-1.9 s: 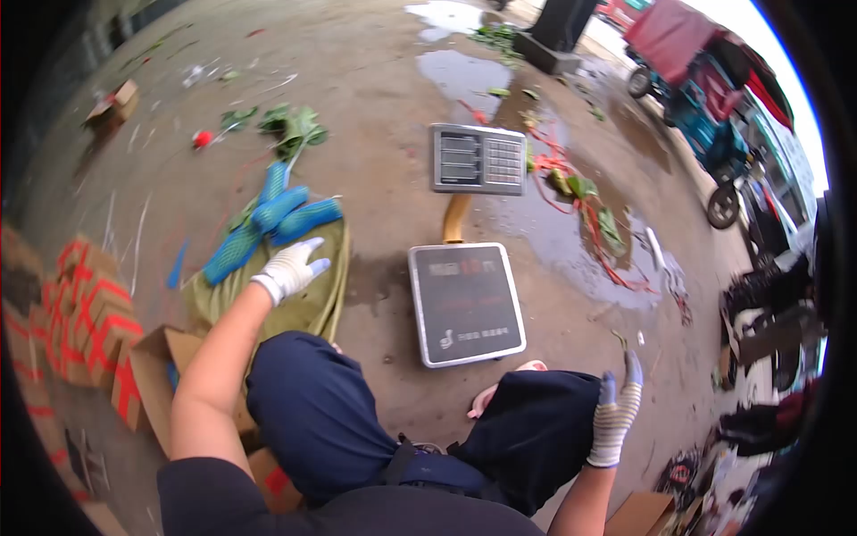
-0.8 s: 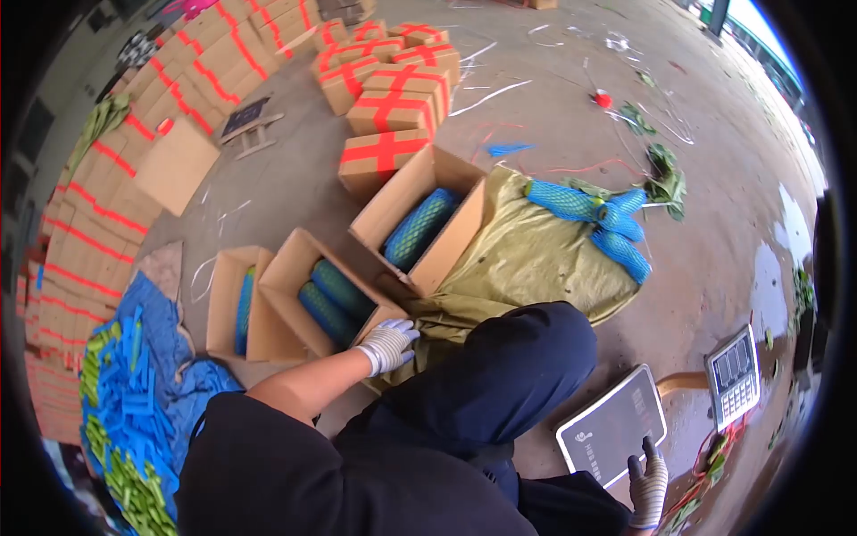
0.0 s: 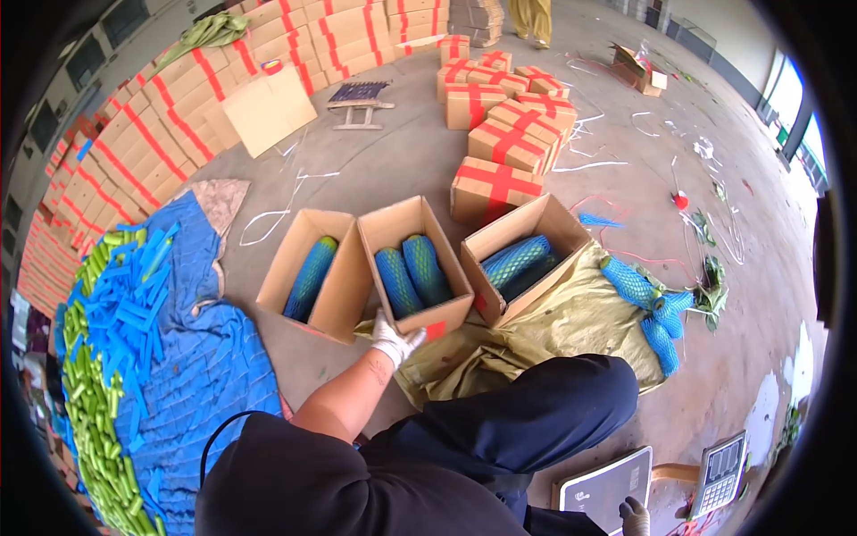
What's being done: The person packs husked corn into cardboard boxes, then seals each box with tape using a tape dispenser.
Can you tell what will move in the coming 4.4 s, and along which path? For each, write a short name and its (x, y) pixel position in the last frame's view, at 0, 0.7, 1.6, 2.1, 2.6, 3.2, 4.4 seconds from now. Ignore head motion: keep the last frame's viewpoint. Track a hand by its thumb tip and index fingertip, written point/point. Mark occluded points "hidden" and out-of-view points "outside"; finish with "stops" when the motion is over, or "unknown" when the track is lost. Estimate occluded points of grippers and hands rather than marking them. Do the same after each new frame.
open cardboard box of netted gourds: (412, 271) (394, 227) stops
open cardboard box of netted gourds: (315, 275) (318, 274) (325, 221) stops
olive-green woven sack: (536, 328) (536, 328) (536, 328) (589, 335) (564, 324) (537, 317) (514, 328)
left hand: (374, 306)/(399, 312) (328, 344)/(324, 347) (523, 366)/(527, 358) (497, 339)/(497, 330) (437, 403)/(416, 387) (418, 395)/(412, 372) (288, 181)/(267, 168)
right hand: (624, 510)/(625, 502) (617, 514)/(625, 506) outside/(613, 535) (617, 523)/(631, 513) (610, 504)/(621, 490) (602, 508)/(609, 495) (609, 499)/(614, 490)

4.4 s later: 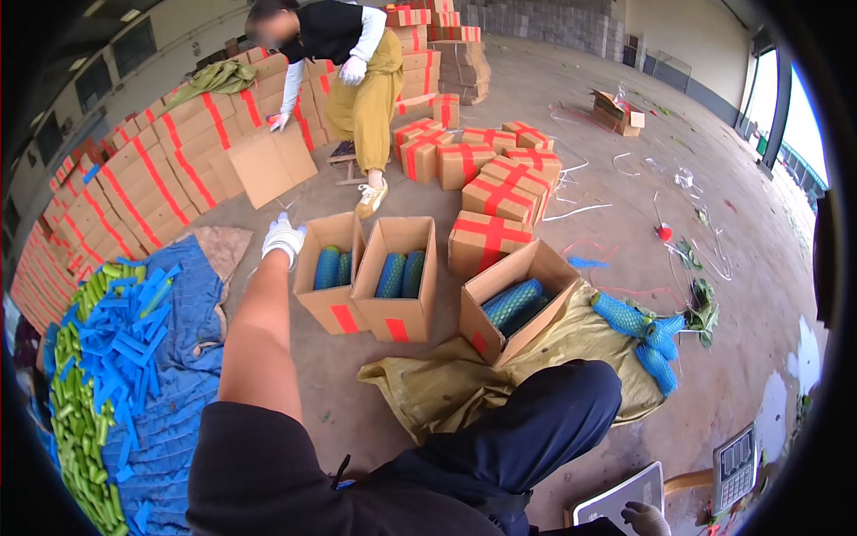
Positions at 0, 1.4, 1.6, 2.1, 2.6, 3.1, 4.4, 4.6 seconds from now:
cardboard box assembled from a flat blank: (272, 163) (272, 163) (412, 172) (515, 337) (518, 347) (518, 347) (719, 384) (700, 411)
orange and blue tape dispenser: (274, 122) (274, 122) (274, 122) (274, 122) (529, 270) (652, 307) (709, 509) (683, 515)
left hand: (303, 227)/(283, 213) (304, 214)/(276, 184) (345, 197)/(321, 154) (450, 259)/(433, 243) (511, 235)/(506, 229) (641, 317)/(663, 292) (719, 327)/(725, 299) (713, 389)/(719, 367)
right hand: (624, 512)/(628, 504) (622, 525)/(629, 516) (628, 518)/(632, 514) (599, 340)/(607, 317) (554, 332)/(560, 315) (654, 324)/(657, 312) (698, 532)/(701, 516) (675, 535)/(680, 517)

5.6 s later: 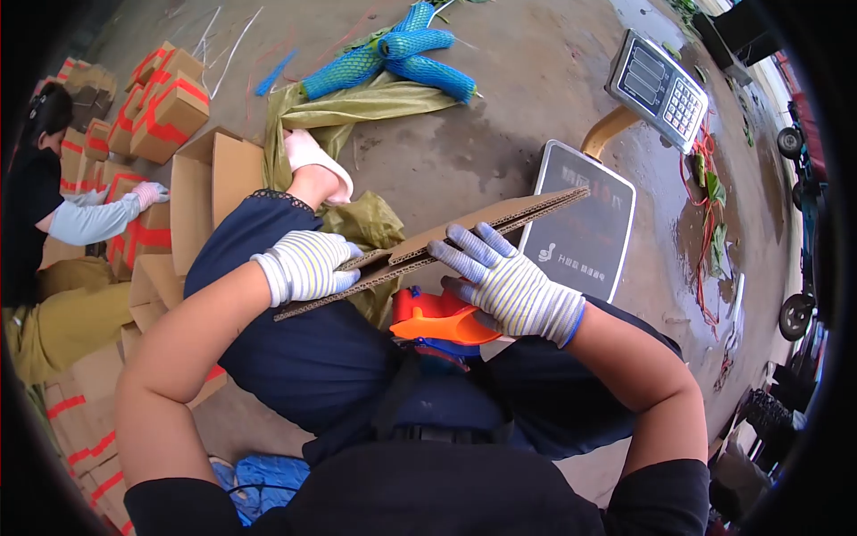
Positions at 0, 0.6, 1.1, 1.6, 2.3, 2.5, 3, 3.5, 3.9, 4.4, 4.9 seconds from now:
cardboard box assembled from a flat blank: (426, 251) (397, 241) (351, 263) (373, 261) (418, 268) (411, 263) (397, 260) (366, 242) (366, 242) (445, 261) (431, 268)
orange and blue tape dispenser: (442, 323) (470, 369) (400, 232) (411, 264) (401, 257) (430, 254) (415, 259) (463, 276) (387, 263) (386, 252) (445, 288)
left hand: (354, 278)/(353, 254) (346, 183)/(310, 151) (361, 224)/(359, 207) (354, 204)/(325, 181) (380, 196)/(359, 174) (381, 198)/(367, 170) (375, 194)/(361, 163) (385, 243)/(406, 244) (316, 178)/(322, 179) (370, 203)/(379, 212) (390, 192)/(364, 181)
right hand: (479, 311)/(461, 292) (511, 362)/(487, 323) (434, 229)/(413, 209) (438, 266)/(424, 251) (428, 311)/(430, 245) (468, 285)/(465, 224) (429, 299)/(453, 224) (453, 315)/(484, 259) (413, 310)/(420, 230) (406, 297)/(400, 235) (460, 328)/(454, 275)

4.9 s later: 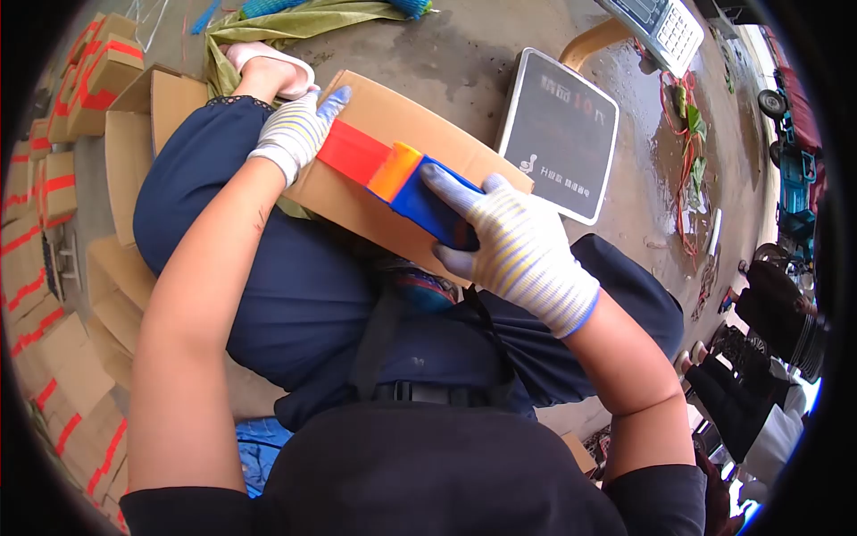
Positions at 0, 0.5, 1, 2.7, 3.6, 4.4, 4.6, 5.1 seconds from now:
cardboard box assembled from a flat blank: (402, 181) (422, 185) (447, 189) (583, 155) (603, 114) stops
orange and blue tape dispenser: (428, 197) (524, 249) (542, 262) hidden hidden hidden hidden hidden
green gourd in blue foam net: (408, 5) (408, 5) (408, 5) (408, 5) (408, 5) outside outside (695, 87)
left hand: (347, 96)/(315, 91) (497, 165)/(510, 135) (495, 161)/(495, 146) (511, 56)/(534, 75) outside (279, 6)/outside outside outside
right hand: (449, 249)/(437, 181) (537, 293)/(532, 236) (554, 292)/(548, 257) (653, 176)/(650, 172) (656, 264)/(661, 254) (388, 1)/outside outside (730, 110)/(713, 86)

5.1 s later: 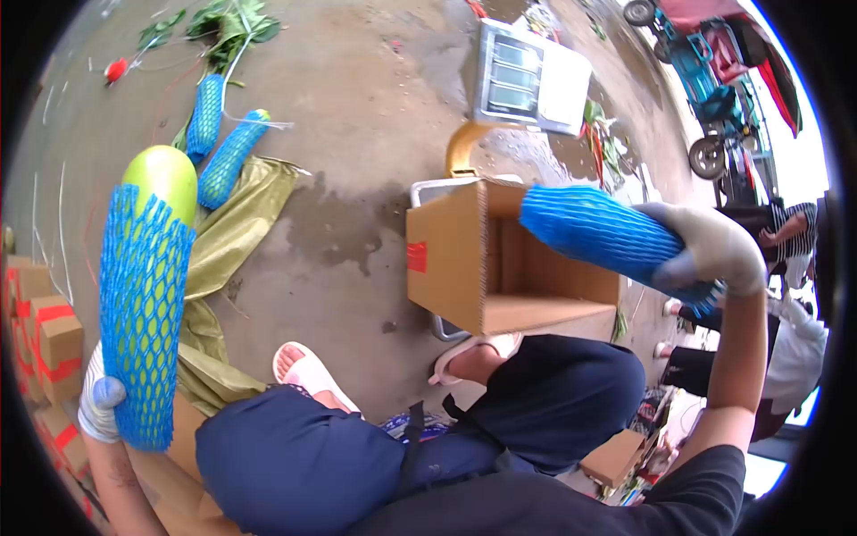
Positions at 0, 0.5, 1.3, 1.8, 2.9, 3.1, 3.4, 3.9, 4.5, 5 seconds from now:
cardboard box assembled from a flat blank: (509, 257) (509, 257) (509, 257) (509, 257) (509, 257) (509, 257) (509, 257) (509, 257) (509, 257) (506, 225)
large green gourd in blue foam net: (147, 295) (600, 289) (500, 224) (500, 224) (500, 224) (500, 224) (500, 224) hidden hidden hidden
green gourd in blue foam net: (609, 241) (493, 298) (495, 266) (495, 266) (495, 266) (495, 266) hidden hidden hidden hidden
green gourd in blue foam net: (233, 159) (233, 159) (232, 147) (231, 140) (637, 243) (565, 258) (487, 275) (507, 261) stops
green gourd in blue foam net: (205, 118) (205, 118) (205, 118) (205, 118) (194, 132) (188, 114) (188, 117) (519, 224) (300, 278) (300, 278)
left hand: (114, 383)/(146, 314) (642, 360)/(589, 258) (445, 121)/(450, 93) (222, 182)/(208, 144) (194, 125)/(188, 127) (160, 120)/(179, 124) (98, 181)/(190, 136) (587, 275)/(559, 242) (481, 204)/(422, 180) (457, 231)/(412, 239)
right hand: (652, 279)/(630, 215) (517, 297)/(501, 273) (594, 320)/(593, 293) (520, 266)/(517, 209) (622, 254)/(623, 192) (570, 277)/(564, 223) (526, 292)/(513, 261) (626, 382)/(637, 347) (627, 306)/(629, 282) (595, 273)/(600, 278)

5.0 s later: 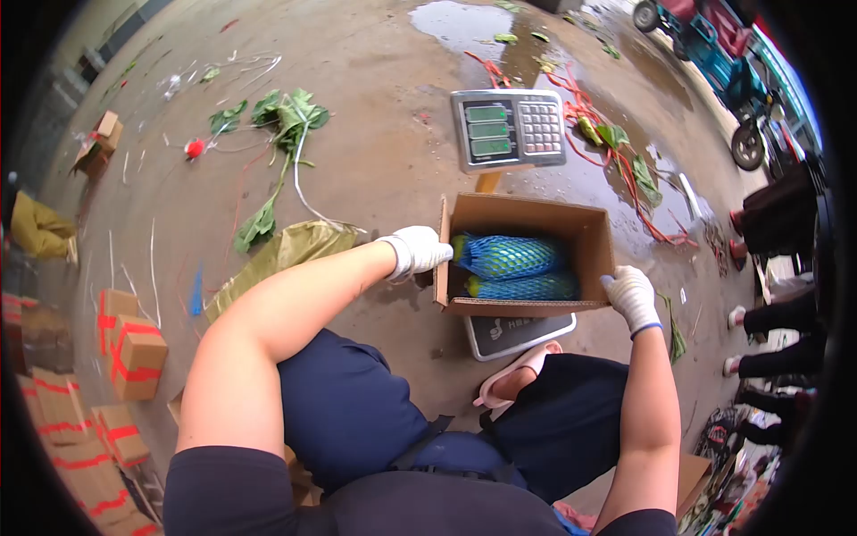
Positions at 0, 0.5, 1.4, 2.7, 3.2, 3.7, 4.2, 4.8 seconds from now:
cardboard box assembled from a flat blank: (525, 255) (229, 272) (349, 308) (382, 298) (359, 297) (368, 305) (355, 327) (336, 422)
olive-green woven sack: (284, 261) (284, 261) (284, 261) (189, 470) hidden outside stops
left hand: (452, 252)/(425, 264) (175, 306)/(169, 317) (272, 309)/(262, 318) (173, 518)/(144, 506) outside (221, 497)/(207, 476) (290, 371)/(276, 376) (298, 471)/(291, 479)
right hand: (601, 280)/(611, 285) (280, 255)/(294, 254) (420, 318)/(434, 320) (452, 329)/(460, 328) (442, 278)/(452, 279) (429, 300)/(444, 305) (420, 317)/(437, 310) (376, 390)/(386, 378)

